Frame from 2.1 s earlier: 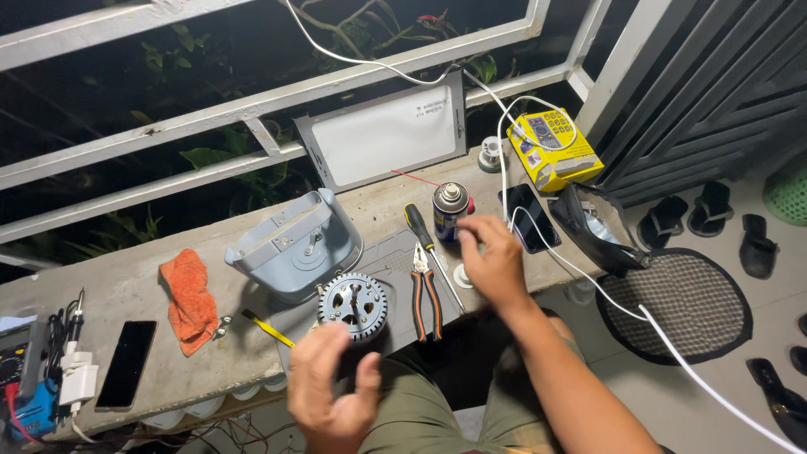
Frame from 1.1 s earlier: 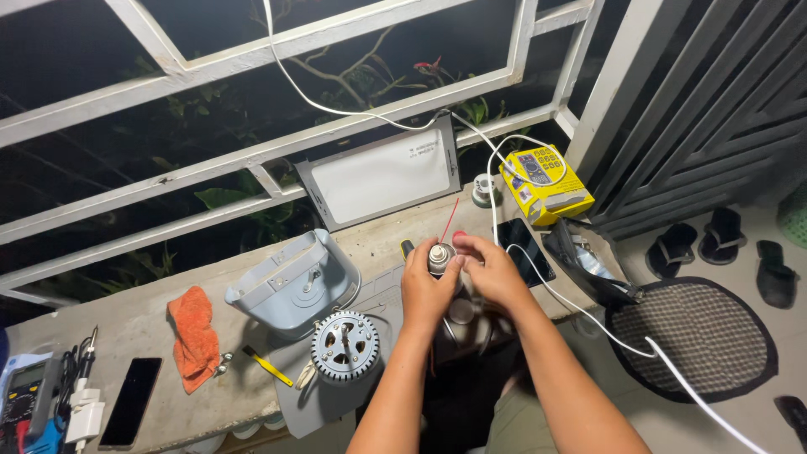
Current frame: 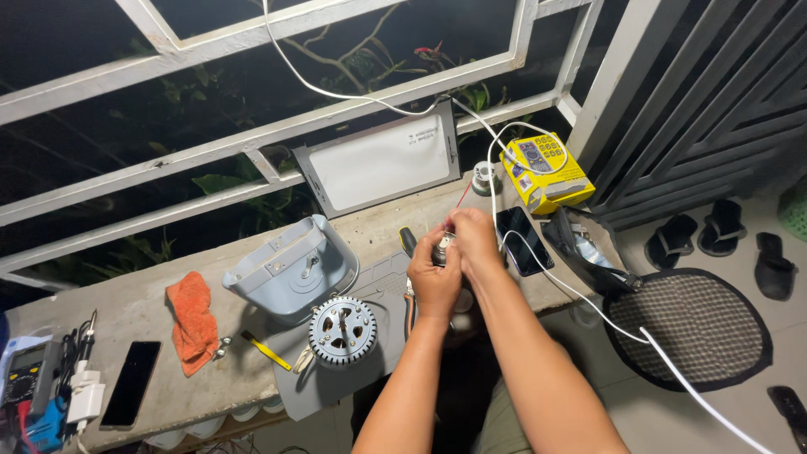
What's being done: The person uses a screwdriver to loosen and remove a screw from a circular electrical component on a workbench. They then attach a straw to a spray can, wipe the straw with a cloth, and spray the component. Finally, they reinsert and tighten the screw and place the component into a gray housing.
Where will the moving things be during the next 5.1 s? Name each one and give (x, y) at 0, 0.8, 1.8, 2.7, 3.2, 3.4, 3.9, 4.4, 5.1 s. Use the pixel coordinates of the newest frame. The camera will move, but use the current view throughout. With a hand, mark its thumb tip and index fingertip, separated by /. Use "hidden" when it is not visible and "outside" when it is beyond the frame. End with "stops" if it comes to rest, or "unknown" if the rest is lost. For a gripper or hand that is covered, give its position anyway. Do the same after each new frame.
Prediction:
blue WD-40 spray can: (443, 248) (442, 247) (449, 261) (449, 261) (449, 261) (449, 261) (438, 245) (455, 294) (453, 288)
thin red spray straw: (462, 198) (470, 198) (474, 180) (473, 207) (474, 208) (483, 209) (484, 211) (473, 203) (479, 203)
left hand: (451, 243)/(445, 235) (462, 240)/(444, 226) (433, 229)/(444, 237) (463, 243)/(462, 238) (460, 238)/(458, 235) (456, 255)/(427, 218) (460, 257)/(423, 226) (440, 264)/(454, 233) (442, 246)/(450, 236)
right hand: (452, 213)/(448, 216) (466, 208)/(462, 212) (469, 191)/(471, 194) (456, 241)/(452, 235) (462, 233)/(458, 232) (472, 227)/(469, 224) (470, 227)/(468, 224) (460, 231)/(458, 230) (464, 235)/(464, 233)

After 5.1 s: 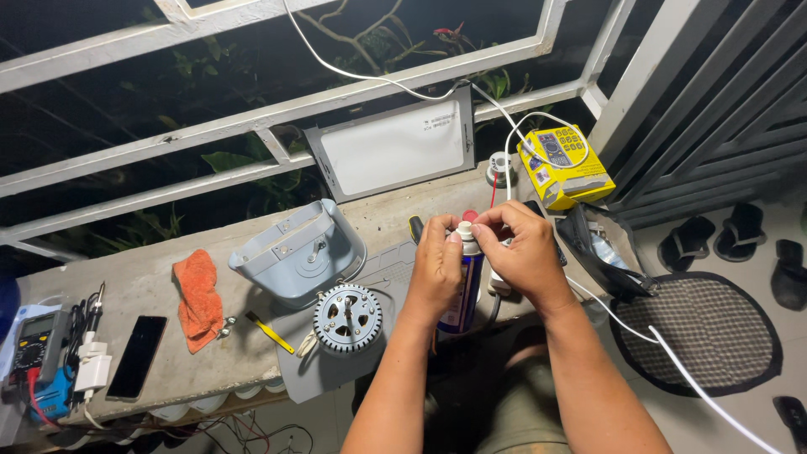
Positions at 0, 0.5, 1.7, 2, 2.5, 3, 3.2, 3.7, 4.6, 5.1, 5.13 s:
blue WD-40 spray can: (463, 280) (460, 289) (446, 290) (446, 289) (447, 269) (446, 235) (450, 238) (451, 243) (422, 275) stops
thin red spray straw: (493, 193) (485, 199) (472, 200) (478, 201) (491, 217) (498, 232) (498, 233) (501, 230) (256, 345) (228, 342) (225, 341)
orange cloth: (198, 298) (198, 298) (198, 298) (198, 298) (198, 298) (198, 298) (198, 298) (198, 298) (198, 298) (172, 303) (167, 303)
left hand: (452, 236)/(461, 226) (450, 235)/(466, 233) (463, 232)/(460, 233) (463, 231)/(460, 232) (443, 215)/(436, 212) (484, 234)/(433, 210) (487, 238)/(437, 215) (486, 244)/(435, 216) (218, 340)/(199, 325) (161, 342)/(162, 330) (153, 343)/(155, 330)
right hand: (475, 225)/(476, 224) (476, 234)/(474, 230) (469, 238)/(462, 231) (469, 235)/(461, 227) (483, 239)/(478, 226) (491, 245)/(506, 219) (489, 246)/(497, 226) (496, 241)/(494, 236) (270, 369)/(259, 359) (237, 355)/(231, 354) (234, 354)/(228, 353)

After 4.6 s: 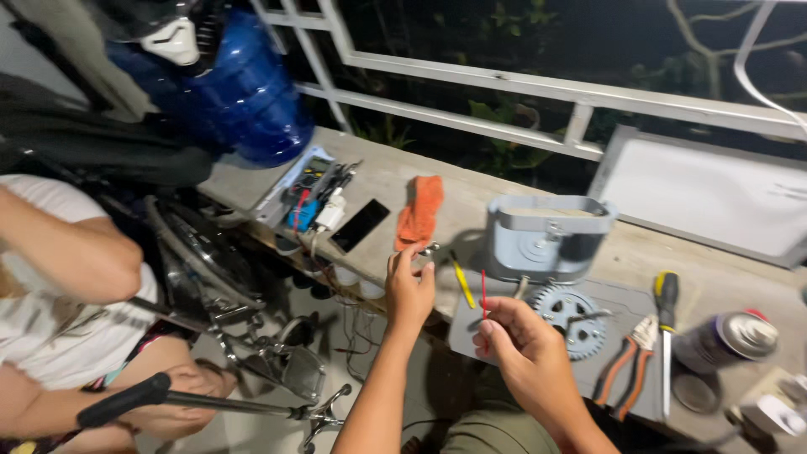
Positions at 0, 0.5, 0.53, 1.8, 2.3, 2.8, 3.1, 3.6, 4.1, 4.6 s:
thin red spray straw: (484, 296) (436, 273) (433, 272) hidden hidden (413, 276) (443, 287) (458, 300) (480, 305) (501, 282)
orange cloth: (420, 212) (401, 216) (399, 214) (404, 294) (437, 329) (427, 333) (451, 358) (453, 363) (399, 312) (379, 266)
left hand: (428, 267)/(422, 246) (378, 239)/(383, 231) (375, 237)/(380, 228) (376, 270)/(382, 266) (437, 304)/(441, 302) (420, 301)/(420, 298) (434, 305)/(439, 314) (445, 309)/(455, 321) (381, 292)/(386, 283) (385, 255)/(383, 245)
right hand: (487, 324)/(478, 309) (437, 289)/(431, 284) (435, 286)/(429, 282) (428, 317)/(436, 313) (456, 309)/(451, 272) (430, 326)/(436, 285) (464, 297)/(471, 332) (458, 304)/(454, 303) (500, 277)/(495, 282) (511, 283)/(504, 273)

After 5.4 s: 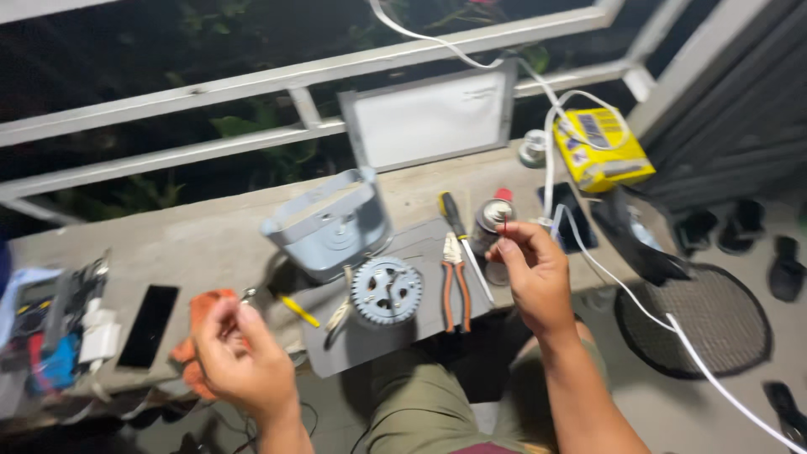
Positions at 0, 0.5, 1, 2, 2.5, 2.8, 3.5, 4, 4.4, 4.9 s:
blue WD-40 spray can: (490, 224) (490, 224) (488, 219) (513, 286) (510, 291) (509, 293) (506, 300) (498, 295) stops
thin red spray straw: (504, 228) (551, 219) (566, 213) (555, 220) (556, 225) (541, 238) hidden hidden hidden hidden
left hand: (238, 310)/(226, 302) (503, 266)/(461, 223) (500, 233)/(470, 198) (514, 263)/(521, 247) (514, 269)/(520, 251) (515, 269)/(522, 249) (522, 281)/(525, 246) (521, 302)/(499, 227) (510, 281)/(497, 229) (514, 281)/(499, 231)
right hand: (504, 240)/(500, 230) (553, 218)/(555, 206) (572, 202)/(573, 196) (560, 206)/(561, 196) (559, 211)/(562, 200) (538, 234)/(541, 208) (515, 256)/(516, 237) (507, 258)/(510, 240) (504, 256)/(507, 236) (503, 252)/(502, 235)

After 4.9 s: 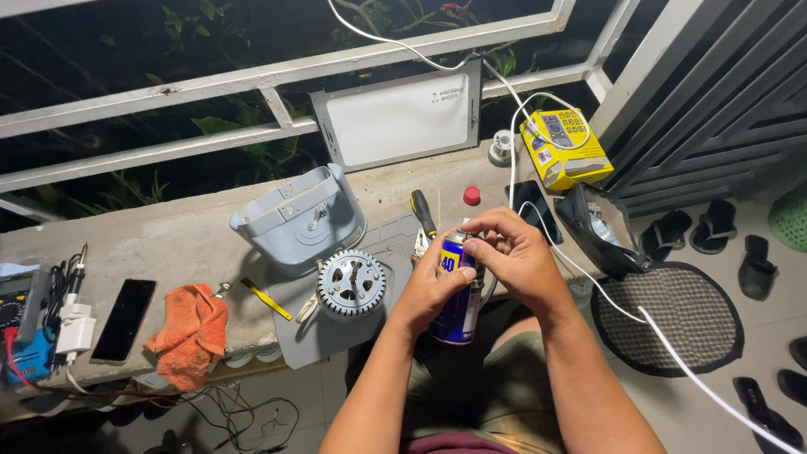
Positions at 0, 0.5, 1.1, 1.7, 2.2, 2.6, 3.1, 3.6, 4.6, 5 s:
blue WD-40 spray can: (456, 289) (456, 290) (456, 289) (452, 268) (448, 268) (450, 271) (444, 275) (450, 284) (452, 290) (456, 303)
red spray can cap: (472, 195) (472, 195) (472, 195) (472, 195) (472, 195) (472, 195) (472, 195) (475, 197) (487, 204) (470, 254)
left hand: (473, 271)/(464, 224) (472, 273)/(463, 227) (469, 275)/(461, 226) (460, 249)/(449, 211) (462, 262)/(437, 216) (458, 263)/(440, 217) (448, 257)/(438, 224) (454, 275)/(450, 243) (470, 287)/(454, 240) (476, 306)/(466, 252)
right hand: (463, 243)/(462, 226) (461, 251)/(462, 234) (457, 260)/(459, 241) (465, 260)/(476, 224) (449, 284)/(470, 231) (448, 286)/(472, 232) (489, 215)/(486, 204) (474, 200)/(463, 195) (491, 206)/(482, 187) (471, 260)/(452, 240)

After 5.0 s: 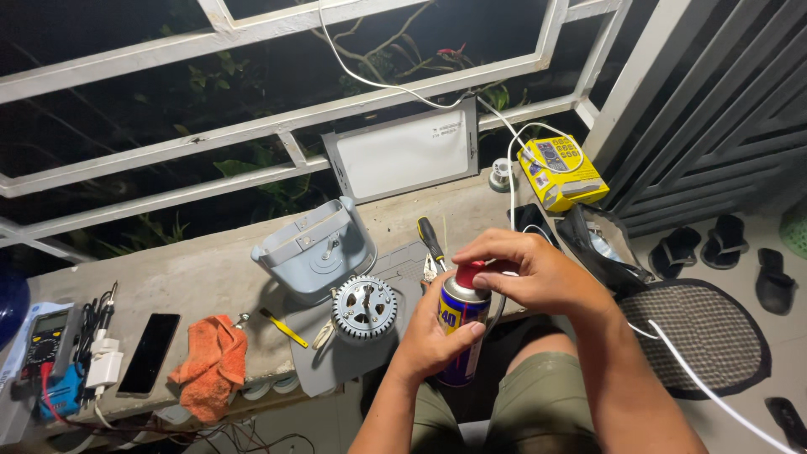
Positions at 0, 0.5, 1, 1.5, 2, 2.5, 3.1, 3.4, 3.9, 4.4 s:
blue WD-40 spray can: (462, 323) (458, 302) (467, 272) (463, 198) (460, 207) stops
red spray can cap: (469, 274) (456, 252) (477, 238) (465, 177) stops
orange cloth: (211, 366) (211, 366) (211, 366) (211, 366) (211, 366) (211, 366) (211, 366) (192, 374) (195, 372) (221, 370)
left hand: (480, 325)/(468, 274) (482, 306)/(457, 250) (481, 294)/(440, 229) (474, 344)/(473, 351) (443, 334)/(461, 326) (387, 325)/(446, 309) (388, 386)/(394, 362) (234, 406)/(223, 398) (234, 368)/(229, 360) (254, 361)/(266, 369)
right hand: (472, 281)/(453, 263) (492, 261)/(476, 234) (462, 315)/(464, 267) (448, 221)/(476, 193) (456, 226)/(495, 206) (503, 289)/(470, 301) (421, 359)/(411, 332) (348, 434)/(334, 419) (256, 384)/(240, 359) (261, 367)/(263, 367)

